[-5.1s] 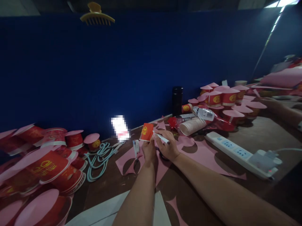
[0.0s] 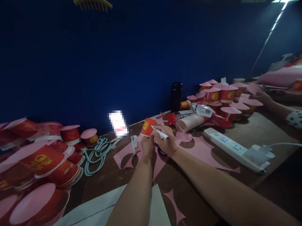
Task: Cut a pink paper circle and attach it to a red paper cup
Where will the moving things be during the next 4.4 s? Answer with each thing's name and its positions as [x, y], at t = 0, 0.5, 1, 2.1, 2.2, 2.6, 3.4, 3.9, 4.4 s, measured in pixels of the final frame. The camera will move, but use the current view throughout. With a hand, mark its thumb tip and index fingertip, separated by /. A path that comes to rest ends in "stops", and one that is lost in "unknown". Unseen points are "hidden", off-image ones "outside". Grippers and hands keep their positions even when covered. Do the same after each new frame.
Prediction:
left hand: [155, 132]/[154, 133] [154, 132]/[155, 133] [155, 132]/[155, 133] [155, 132]/[154, 130] [155, 132]/[155, 130] [155, 132]/[154, 129] stops

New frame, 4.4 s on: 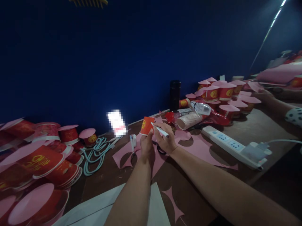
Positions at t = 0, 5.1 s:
left hand: [153, 130]/[152, 126] [154, 130]/[153, 132]
right hand: [155, 129]/[153, 125] [152, 133]/[149, 130]

